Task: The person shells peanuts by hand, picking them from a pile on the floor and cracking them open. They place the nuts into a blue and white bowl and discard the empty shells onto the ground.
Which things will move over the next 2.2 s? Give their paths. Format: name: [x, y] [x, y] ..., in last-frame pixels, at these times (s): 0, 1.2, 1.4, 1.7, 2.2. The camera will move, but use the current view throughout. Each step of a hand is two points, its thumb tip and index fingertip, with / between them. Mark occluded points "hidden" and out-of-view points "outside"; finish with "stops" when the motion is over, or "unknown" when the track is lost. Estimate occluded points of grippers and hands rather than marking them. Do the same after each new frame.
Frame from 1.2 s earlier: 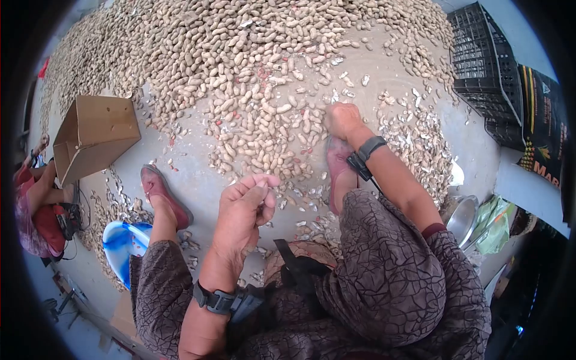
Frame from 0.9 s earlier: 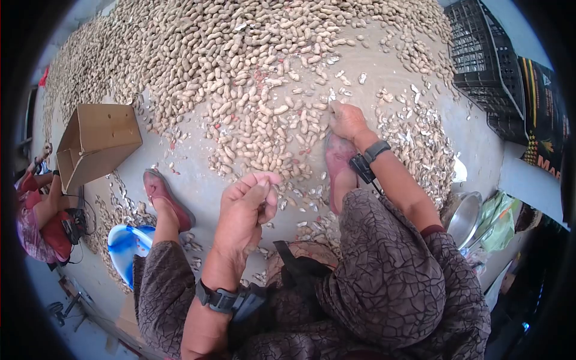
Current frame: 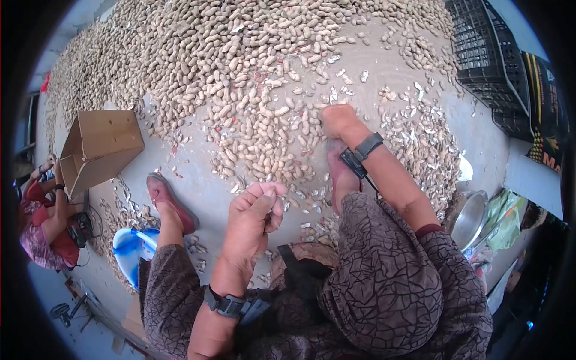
small bunch of tan peanut pods: hidden [326, 107] [363, 119] [429, 192] outside
left hand: [272, 189]/[282, 190] [278, 187]/[290, 188] [282, 193]/[298, 191] [305, 240]/[329, 226] outside/[283, 352]
right hand: [331, 128]/[328, 124] [324, 114]/[326, 112] [359, 108]/[354, 113] [442, 171]/[425, 170] outside

